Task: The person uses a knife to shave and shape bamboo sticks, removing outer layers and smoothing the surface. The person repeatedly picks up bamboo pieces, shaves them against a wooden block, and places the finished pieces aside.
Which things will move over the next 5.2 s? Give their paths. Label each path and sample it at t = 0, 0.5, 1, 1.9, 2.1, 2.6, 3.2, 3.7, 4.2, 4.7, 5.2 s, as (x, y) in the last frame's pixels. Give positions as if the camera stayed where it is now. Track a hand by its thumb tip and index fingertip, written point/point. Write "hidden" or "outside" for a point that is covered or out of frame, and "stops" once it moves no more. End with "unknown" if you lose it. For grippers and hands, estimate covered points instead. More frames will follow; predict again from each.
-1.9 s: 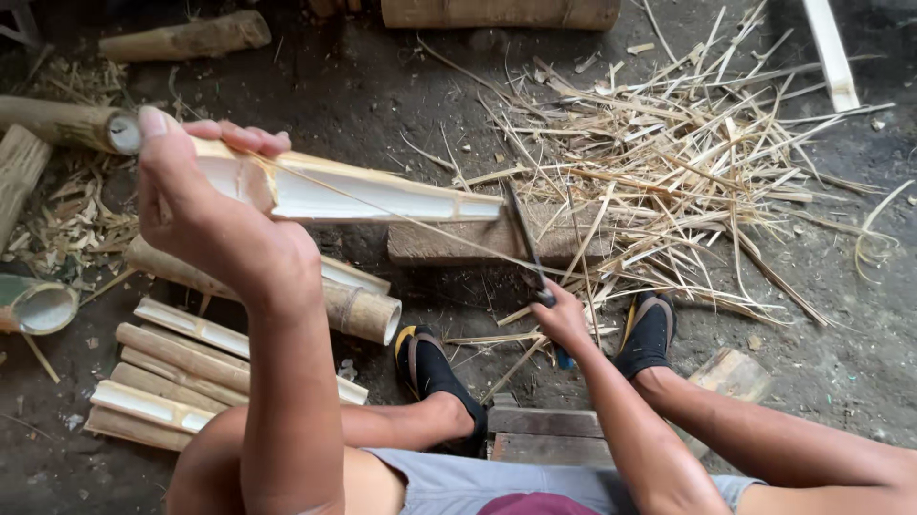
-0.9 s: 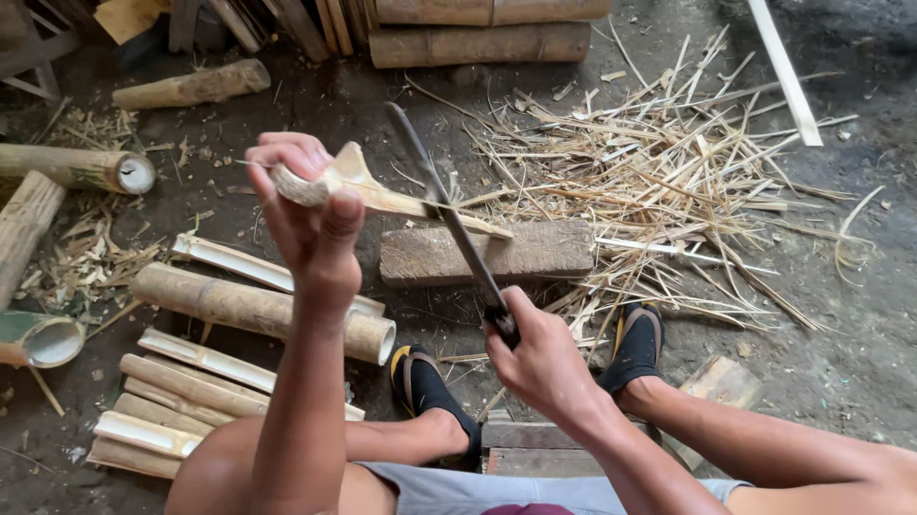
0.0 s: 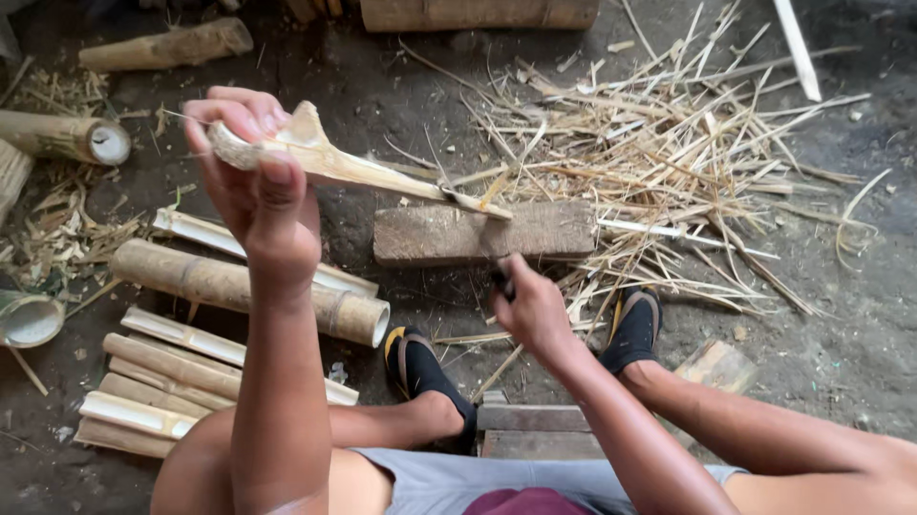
split bamboo piece: (351, 169) (403, 178) (399, 188) (403, 181) (406, 178) (395, 163) (404, 204) (371, 177) (349, 171) stops
long dark-bladed knife: (480, 236) (478, 190) (465, 179) (485, 196) (451, 163) (488, 208) (477, 208) (483, 203) (468, 203) (476, 222) (507, 231)
left hand: (279, 174)/(252, 148) (378, 178)/(329, 172) (384, 195)/(331, 191) (367, 149)/(315, 147) (386, 147)/(326, 154) (366, 118)/(318, 125) (404, 198)/(339, 189) (338, 159)/(286, 159) (301, 126)/(255, 142) (302, 111)/(261, 131) (282, 130)/(230, 144)
right hand: (507, 296)/(514, 278) (515, 308)/(527, 297) (491, 301)/(504, 288) (509, 281)/(520, 261) (499, 295)/(514, 287) (520, 288)/(528, 273) (501, 303)/(513, 291) (506, 295)/(516, 283) (498, 293)/(510, 282) (505, 288)/(513, 275) (521, 292)/(531, 279)

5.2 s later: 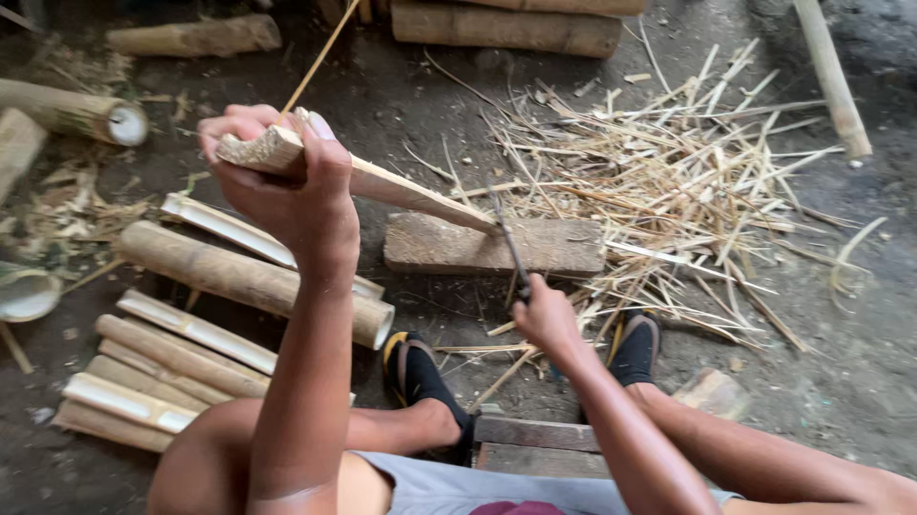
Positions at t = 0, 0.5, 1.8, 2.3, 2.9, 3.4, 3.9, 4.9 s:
split bamboo piece: (372, 183) (376, 202) (370, 201) (369, 165) (411, 105) (477, 269) (397, 261) (411, 247)
long dark-bladed knife: (512, 248) (521, 267) (464, 263) (508, 244) (513, 264) (550, 243) (516, 257) (449, 245)
left hand: (318, 136)/(267, 146) (321, 149)/(271, 159) (316, 166)/(282, 152) (303, 99)/(285, 99) (516, 174)/(412, 128) (487, 249)/(484, 250) (383, 200)/(457, 248) (382, 230)/(366, 225)
right hand: (523, 309)/(533, 296) (531, 318)/(536, 303) (486, 318)/(499, 302) (515, 306)/(525, 291) (515, 329)/(521, 326) (541, 305)/(555, 299) (525, 319)/(541, 305) (484, 310)/(497, 300)

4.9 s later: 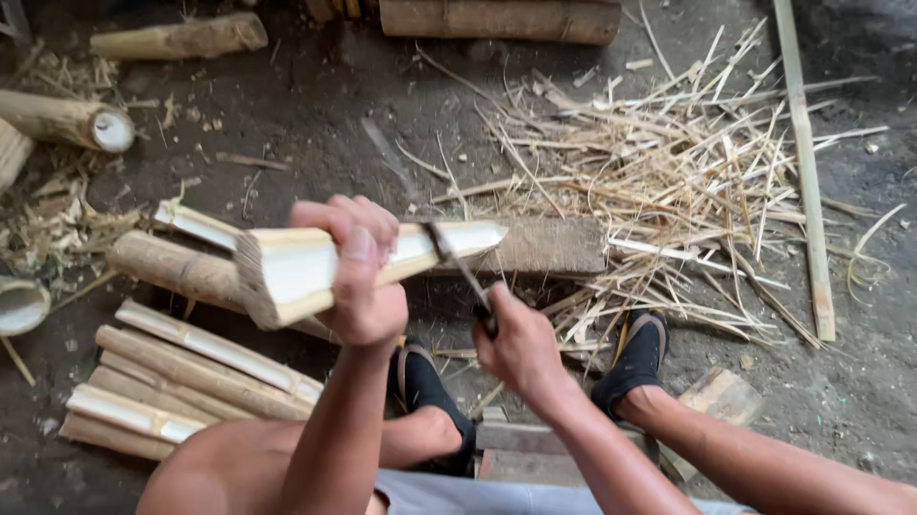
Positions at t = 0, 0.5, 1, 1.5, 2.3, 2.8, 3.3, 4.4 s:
split bamboo piece: (394, 255) (375, 226) (360, 229) (370, 218) (371, 231) (370, 215) (369, 222) (379, 210)
long dark-bladed knife: (444, 243) (496, 241) (487, 236) (477, 222) (497, 247) (506, 244) (482, 252) (520, 258)
left hand: (363, 239)/(347, 234) (338, 206)/(321, 204) (325, 206)/(305, 196) (351, 206)/(326, 192) (343, 211)/(315, 196) (344, 215)/(318, 202) (338, 213)/(311, 202) (347, 204)/(339, 179)
right hand: (480, 309)/(494, 300) (506, 306)/(517, 288) (500, 301)/(507, 281) (503, 295)/(512, 280) (512, 303)/(524, 289) (526, 308)/(536, 294) (494, 315)/(506, 301) (526, 322)/(537, 309)

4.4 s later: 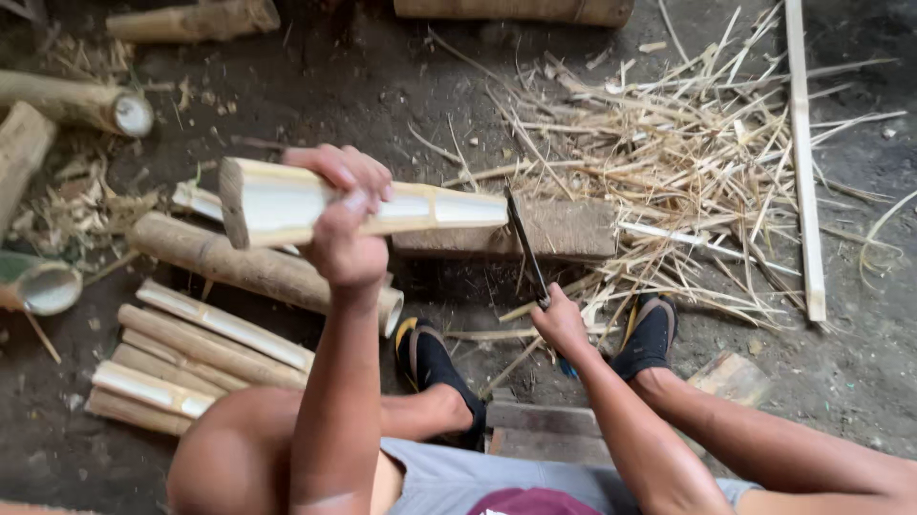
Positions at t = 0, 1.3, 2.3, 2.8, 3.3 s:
split bamboo piece: (387, 207) (421, 258) (373, 224) (380, 227) (386, 218)
long dark-bladed knife: (527, 249) (488, 272) (504, 200) (513, 229) (517, 225)
left hand: (355, 202)/(346, 176) (365, 273)/(371, 269) (286, 198)/(309, 210) (304, 186)/(322, 206) (307, 179)/(325, 196)
right hand: (534, 314)/(545, 301) (495, 326)/(508, 308) (512, 265)/(520, 252) (525, 284)/(536, 268) (525, 284)/(539, 273)

